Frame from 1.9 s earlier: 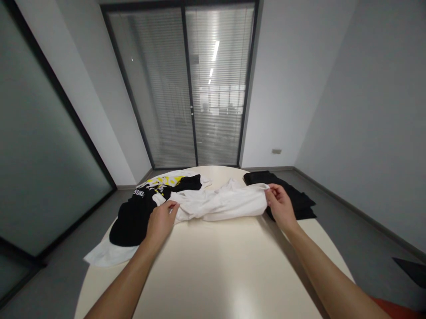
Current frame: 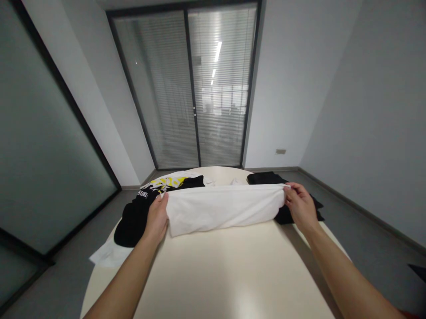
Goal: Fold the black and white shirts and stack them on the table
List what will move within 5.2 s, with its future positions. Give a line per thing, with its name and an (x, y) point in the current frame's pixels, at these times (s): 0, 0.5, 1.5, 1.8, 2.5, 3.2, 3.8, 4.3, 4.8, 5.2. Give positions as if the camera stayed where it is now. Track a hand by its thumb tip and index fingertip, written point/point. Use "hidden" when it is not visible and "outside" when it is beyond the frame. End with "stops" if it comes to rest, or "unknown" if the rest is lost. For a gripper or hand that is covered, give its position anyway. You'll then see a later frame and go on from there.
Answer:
white t-shirt: (223, 207) (220, 235) (219, 239) (220, 239) (223, 242) (219, 241) (217, 234) (219, 232) (217, 225) (215, 219)
left hand: (172, 193)/(173, 194) (185, 235)/(182, 246) (210, 298)/(208, 279) outside/(207, 293) (223, 261)/(223, 226) outside/(227, 271) (189, 205)/(194, 201) (191, 204)/(193, 203) (187, 184)/(189, 185) (192, 183)/(191, 174)
right hand: (285, 187)/(286, 187) (282, 226)/(278, 225) (258, 299)/(241, 262) (264, 303)/(247, 283) (233, 250)/(230, 216) outside/(237, 249) (239, 195)/(235, 192) (233, 190)/(232, 191) (235, 180)/(233, 178) (234, 177)/(232, 174)

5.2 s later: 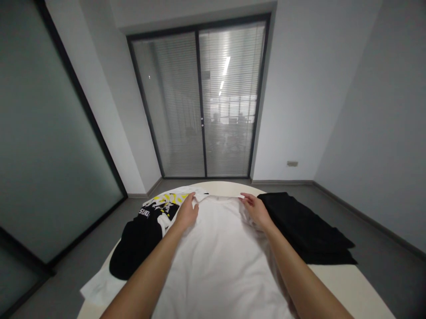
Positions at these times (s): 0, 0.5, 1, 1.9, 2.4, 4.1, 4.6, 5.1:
white t-shirt: (220, 248) (217, 243) (224, 250) (223, 249) (226, 253) (225, 262) stops
left hand: (195, 203)/(195, 193) (200, 206)/(195, 192) (226, 232)/(218, 216) (238, 255)/(236, 234) (245, 262)/(247, 246) unknown

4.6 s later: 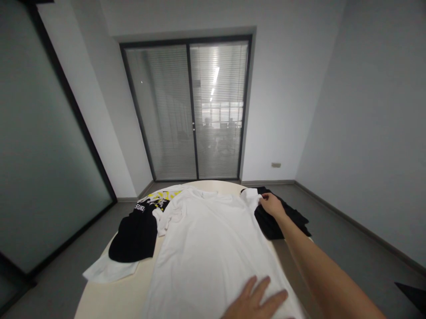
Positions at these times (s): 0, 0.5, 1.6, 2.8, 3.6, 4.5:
right hand: (261, 199)/(262, 198) (261, 199)/(262, 199) (227, 212)/(232, 204) (227, 213)/(231, 204) (227, 212)/(231, 204) (221, 218)/(222, 209)

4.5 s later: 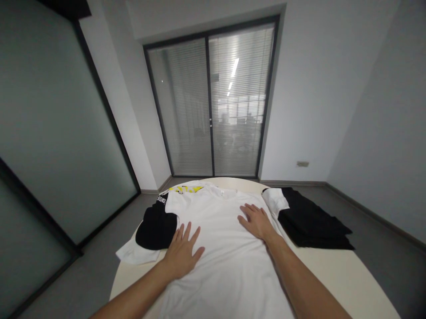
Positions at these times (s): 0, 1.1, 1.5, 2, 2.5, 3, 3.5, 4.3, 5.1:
left hand: (202, 249)/(199, 229) (228, 258)/(226, 240) (236, 233)/(230, 219) (242, 227)/(236, 213) stops
right hand: (240, 218)/(241, 208) (244, 223)/(244, 214) (244, 226)/(244, 214) (251, 213)/(250, 209) (279, 196)/(281, 197) (276, 193)/(276, 193) (250, 203)/(252, 205) unknown

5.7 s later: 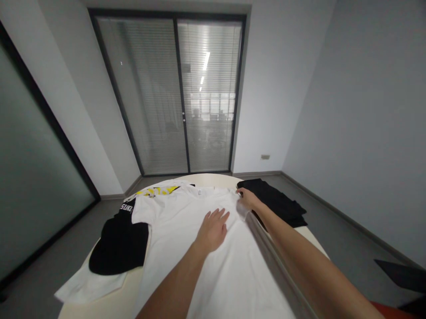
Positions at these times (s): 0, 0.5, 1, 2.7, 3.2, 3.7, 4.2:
left hand: (224, 226)/(229, 213) (220, 223)/(220, 211) (214, 220)/(217, 207) (218, 222)/(222, 208) (212, 218)/(212, 202) (215, 219)/(213, 208) (216, 217)/(214, 207)
right hand: (241, 201)/(238, 193) (235, 203)/(228, 192) (219, 220)/(220, 208) (219, 193)/(214, 188) (210, 190)/(208, 186) (215, 190)/(216, 188) (216, 192)/(217, 191)

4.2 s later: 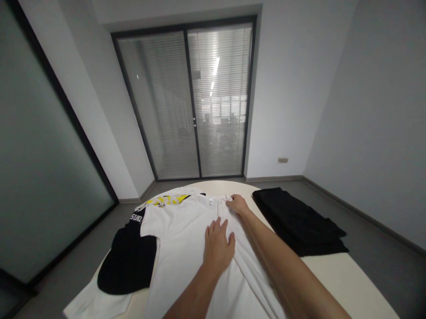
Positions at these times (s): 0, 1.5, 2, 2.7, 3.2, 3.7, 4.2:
white t-shirt: (204, 253) (220, 256) (221, 244) (225, 256) (225, 268) (224, 272) (222, 269)
left hand: (229, 235)/(226, 221) (206, 204)/(209, 204) (211, 197)/(210, 187) (272, 281)/(281, 277) (293, 311)/(293, 308) outside outside
right hand: (228, 203)/(229, 201) (246, 198)/(247, 197) (246, 197)/(246, 190) (252, 219)/(247, 219) (259, 242)/(251, 238) (246, 235)/(248, 233) (246, 228)/(249, 230)

